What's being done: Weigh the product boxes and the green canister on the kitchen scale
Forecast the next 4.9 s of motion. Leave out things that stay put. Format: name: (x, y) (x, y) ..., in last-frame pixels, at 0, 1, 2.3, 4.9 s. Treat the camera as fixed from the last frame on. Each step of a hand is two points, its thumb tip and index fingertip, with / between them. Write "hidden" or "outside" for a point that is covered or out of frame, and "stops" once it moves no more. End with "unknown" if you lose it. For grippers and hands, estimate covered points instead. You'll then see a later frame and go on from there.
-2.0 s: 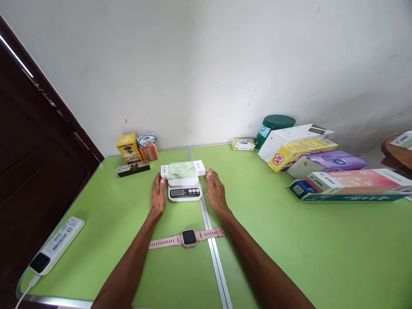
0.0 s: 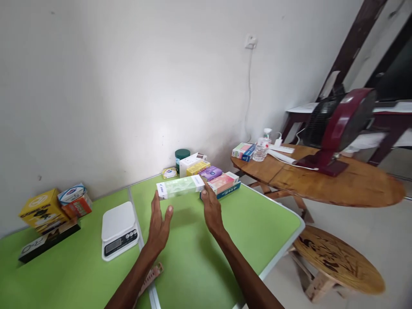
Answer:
light green and white long box: (180, 186) (207, 169) hidden (207, 172)
black and white long box: (50, 240) (50, 240) (54, 240) (119, 216)
left hand: (170, 206)/(159, 191) (210, 181)/(195, 172) (35, 244)/(23, 253) (83, 233)/(87, 225)
right hand: (204, 189)/(202, 179) (221, 162)/(222, 162) (62, 224)/(70, 221) unknown

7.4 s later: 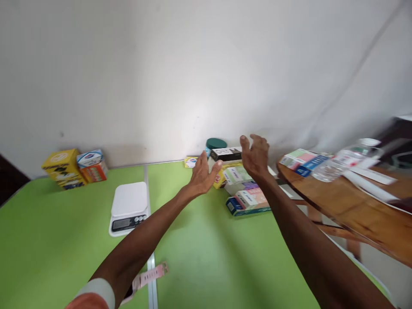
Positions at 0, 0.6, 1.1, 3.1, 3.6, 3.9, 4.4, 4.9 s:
white and blue soap box: (90, 158) (90, 158) (93, 161) (131, 199) stops
left hand: (221, 160)/(204, 151) (78, 191)/(71, 186) (99, 188)/(92, 182) (110, 205)/(113, 198) unknown
right hand: (241, 137)/(241, 136) (107, 196)/(110, 187) (89, 173)/(98, 150) (149, 198)/(150, 192) (150, 199)/(151, 192) unknown

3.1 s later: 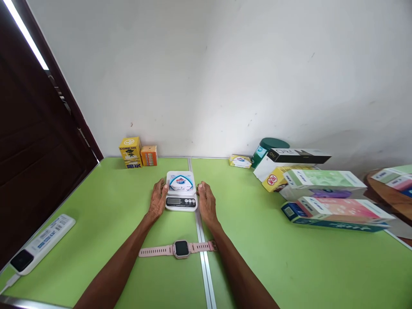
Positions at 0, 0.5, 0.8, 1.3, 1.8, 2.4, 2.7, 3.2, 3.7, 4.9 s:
white and blue soap box: (181, 183) (181, 183) (181, 183) (181, 183) (182, 183) (182, 183) (181, 183) (220, 167) (243, 156) (242, 157)

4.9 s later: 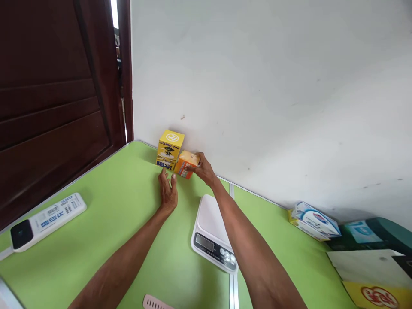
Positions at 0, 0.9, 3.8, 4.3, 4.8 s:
small orange box: (187, 164) (224, 194) (261, 227) outside outside
left hand: (173, 176)/(166, 168) (219, 209)/(206, 179) (282, 261)/(254, 218) outside/(347, 283) outside/(361, 293)
right hand: (183, 168)/(192, 157) (221, 202)/(225, 192) unknown

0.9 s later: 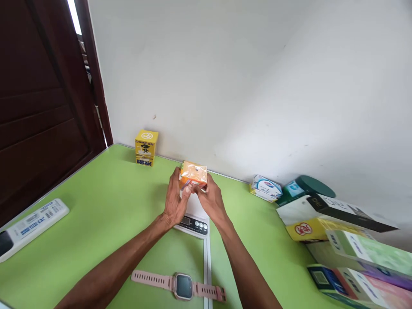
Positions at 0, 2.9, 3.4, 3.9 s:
small orange box: (193, 176) (219, 194) (301, 244) (318, 253)
left hand: (186, 186)/(178, 167) (227, 210)/(215, 189) (325, 270)/(282, 224) (333, 279)/(290, 228)

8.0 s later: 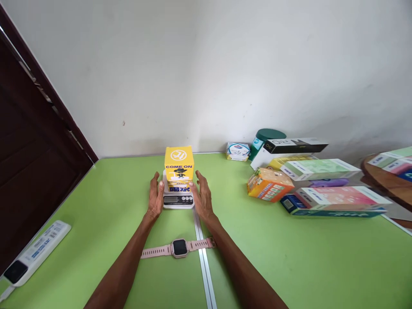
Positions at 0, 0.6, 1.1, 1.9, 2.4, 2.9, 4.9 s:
small orange box: (270, 185) (270, 185) (270, 185) (270, 185) (274, 184) (264, 188) (176, 170)
yellow COME ON water box: (179, 168) (213, 179) (376, 258) (371, 224) (374, 227) stops
left hand: (162, 180)/(159, 170) (213, 211)/(197, 181) outside/(330, 236) (321, 259)/(299, 218) (271, 197)/(256, 167) (257, 197)/(250, 175) unknown
right hand: (191, 180)/(194, 170) (201, 195)/(226, 177) (332, 261)/(394, 285) (336, 233)/(408, 244) (272, 206)/(285, 196) (257, 203)/(260, 194) (197, 181)/(197, 175)

